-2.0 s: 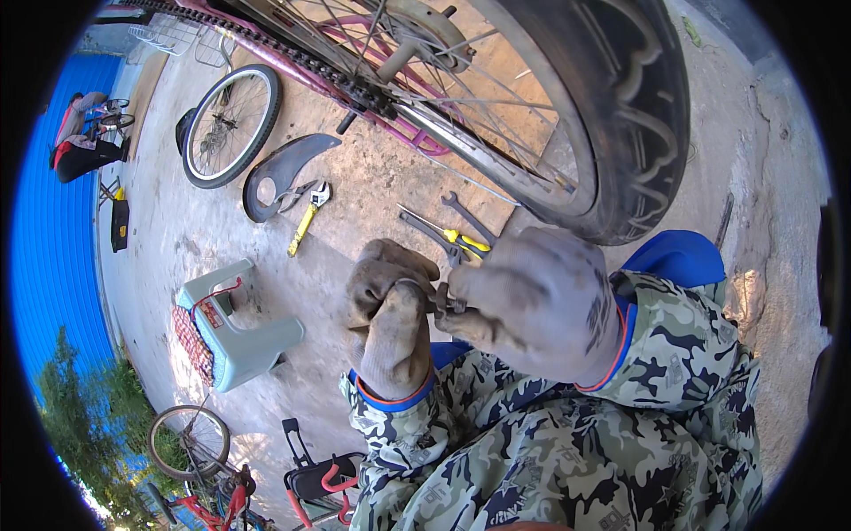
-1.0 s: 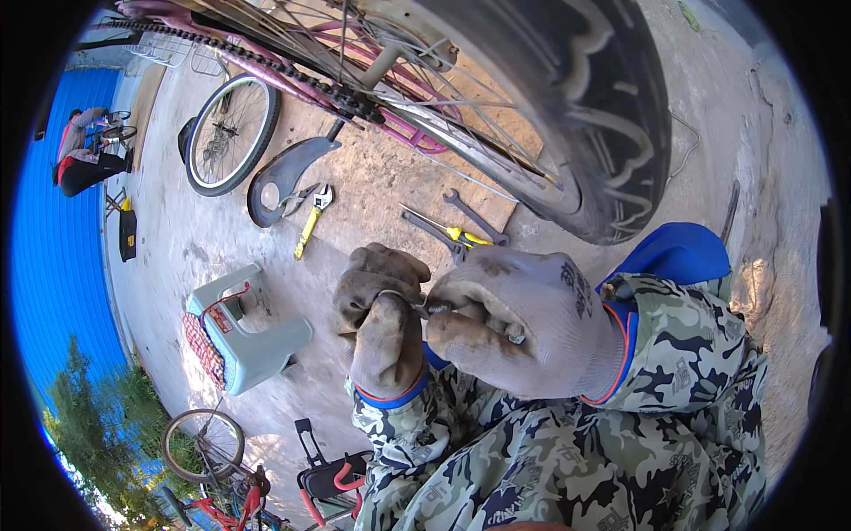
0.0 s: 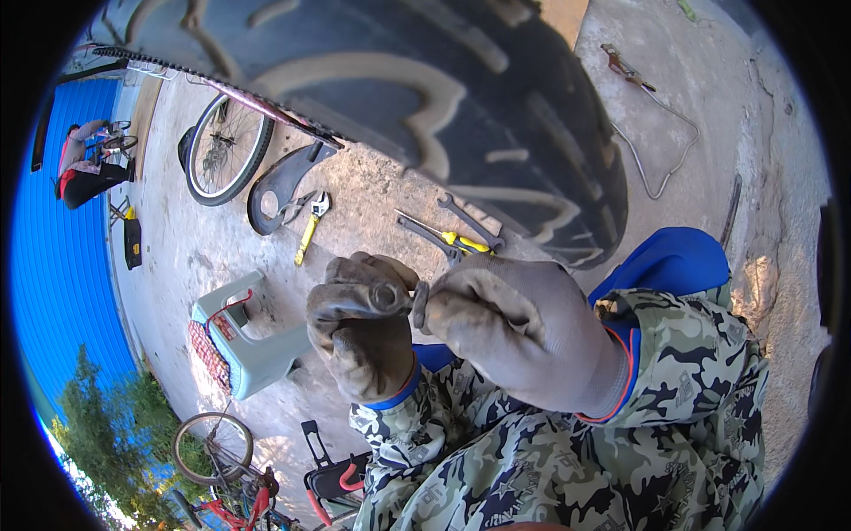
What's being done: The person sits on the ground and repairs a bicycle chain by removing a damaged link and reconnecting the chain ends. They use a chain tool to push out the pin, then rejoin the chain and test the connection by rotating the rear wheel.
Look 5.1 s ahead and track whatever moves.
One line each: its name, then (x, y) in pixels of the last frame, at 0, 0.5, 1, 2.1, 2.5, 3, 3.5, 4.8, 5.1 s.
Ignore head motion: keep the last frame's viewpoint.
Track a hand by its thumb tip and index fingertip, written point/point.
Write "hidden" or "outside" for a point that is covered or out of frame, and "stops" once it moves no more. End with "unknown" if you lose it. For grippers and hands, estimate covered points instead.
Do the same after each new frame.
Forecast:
metal eye-bolt chain tensioner: (406, 300) (414, 279) (420, 280) (341, 180) (340, 155) (336, 155) (342, 155) (348, 141) (350, 142)
left hand: (341, 369)/(366, 302) (396, 335)/(415, 258) (416, 325)/(423, 264) (339, 195)/(350, 178) (340, 178)/(341, 165) (334, 175)/(344, 163) (330, 177)/(344, 157) (375, 150)/(342, 152) (374, 155)/(346, 153)
right hand: (441, 318)/(446, 318) (441, 289)/(440, 313) (440, 286)/(440, 317) (464, 379)/(457, 353) (512, 376)/(492, 343) (506, 371)/(484, 334) (500, 381)/(485, 330) (477, 377)/(460, 339) (475, 379)/(454, 344)

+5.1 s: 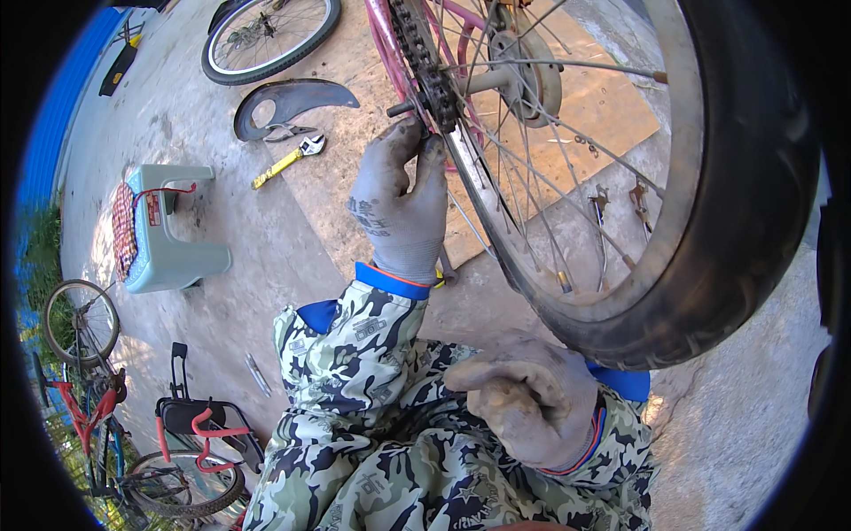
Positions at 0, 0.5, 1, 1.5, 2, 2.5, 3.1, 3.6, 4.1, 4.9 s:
left hand: (436, 147)/(415, 128) (434, 145)/(420, 123) (434, 132)/(416, 122) (434, 136)/(406, 118) (428, 141)/(362, 113) (430, 138)/(397, 93) (444, 137)/(377, 105) (451, 137)/(411, 102) (424, 142)/(390, 109) (425, 139)/(381, 98)
right hand: (477, 408)/(462, 369) (478, 397)/(459, 366) (474, 390)/(454, 367) (480, 399)/(460, 365) (465, 409)/(445, 376) (477, 408)/(457, 374) (498, 415)/(484, 371) (481, 391)/(466, 357) (455, 381)/(441, 357) (452, 392)/(439, 363)

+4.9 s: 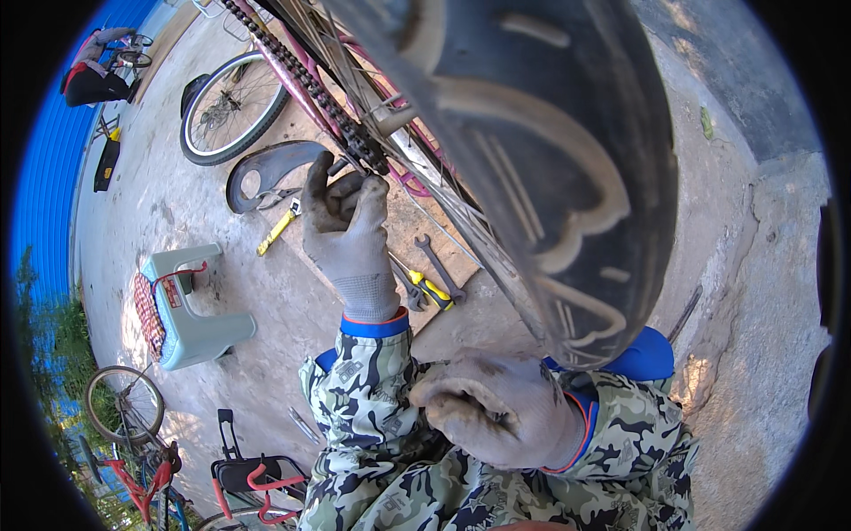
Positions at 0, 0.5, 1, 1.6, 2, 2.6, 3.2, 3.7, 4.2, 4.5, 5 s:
metal eye-bolt chain tensioner: (359, 169) (370, 171) (374, 167) (373, 165) (367, 170) (367, 175) (343, 182) (355, 177) (359, 173) (353, 172) (349, 176)
left hand: (373, 183)/(328, 156) (381, 184)/(330, 159) (385, 179)/(346, 157) (385, 181)/(336, 159) (378, 179)/(318, 156) (365, 190)/(335, 184) (344, 211)/(324, 187) (353, 210)/(339, 184) (353, 205)/(340, 172) (348, 201)/(331, 170) (344, 207)/(333, 174)

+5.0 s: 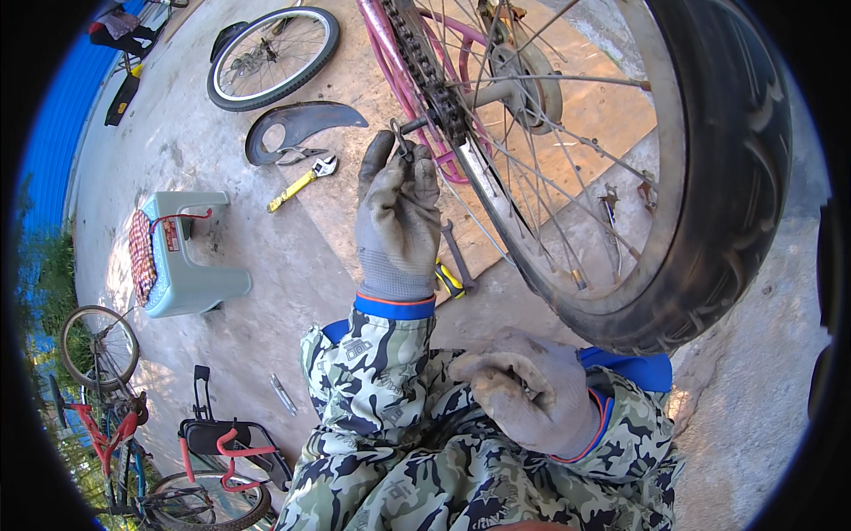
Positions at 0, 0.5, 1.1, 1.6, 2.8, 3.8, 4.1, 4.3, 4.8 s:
metal eye-bolt chain tensioner: (402, 142) (411, 144) (410, 140) (419, 135) (413, 134) (423, 138) stops
left hand: (391, 172)/(384, 136) (398, 173)/(396, 135) (405, 154)/(386, 122) (414, 153)/(404, 120) (408, 159)/(388, 136) (423, 149)/(410, 122) (432, 153)/(410, 123) (440, 152)/(412, 119) (431, 151)/(400, 113)
right hand: (476, 387)/(468, 364) (477, 386)/(469, 369) (473, 390)/(465, 367) (470, 394)/(466, 378) (464, 402)/(463, 380) (459, 393)/(457, 374) (459, 393)/(457, 376) (459, 390)/(453, 372) (467, 392)/(451, 372)

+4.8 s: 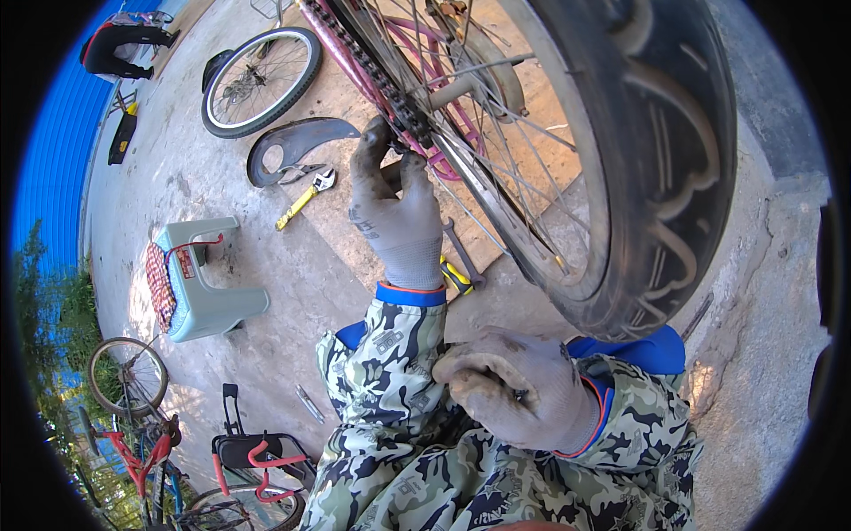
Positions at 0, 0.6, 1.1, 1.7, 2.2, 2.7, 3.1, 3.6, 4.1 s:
left hand: (413, 156)/(378, 124) (409, 151)/(381, 120) (413, 150)/(377, 113) (418, 153)/(381, 117) (414, 156)/(379, 118) (410, 152)/(375, 116) (401, 153)/(378, 128) (345, 161)/(350, 150) (333, 159)/(330, 142)
right hand: (462, 383)/(447, 364) (455, 386)/(453, 372) (455, 387)/(453, 372) (453, 384)/(452, 365) (459, 380)/(457, 364) (457, 396)/(453, 377) (456, 398)/(451, 381) (446, 411)/(449, 396) (422, 381)/(423, 365)

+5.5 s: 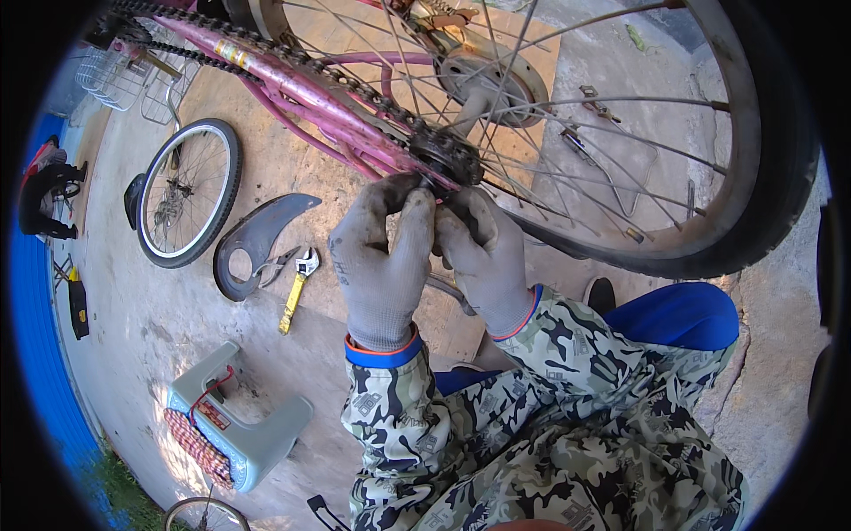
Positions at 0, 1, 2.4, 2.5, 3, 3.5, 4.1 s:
metal eye-bolt chain tensioner: (437, 190) (435, 184) (443, 185) (446, 185) (456, 188) stops
left hand: (416, 194)/(413, 187) (403, 200)/(403, 197) (414, 195)/(410, 196) (418, 192)/(411, 195) (431, 189)/(411, 198) (424, 192)/(417, 196) (431, 210)/(427, 190)
right hand: (438, 217)/(436, 200) (438, 199)/(426, 198) (443, 210)/(446, 196) (443, 207)/(452, 187) (445, 207)/(462, 191) (455, 210)/(470, 192) (463, 205)/(467, 193)

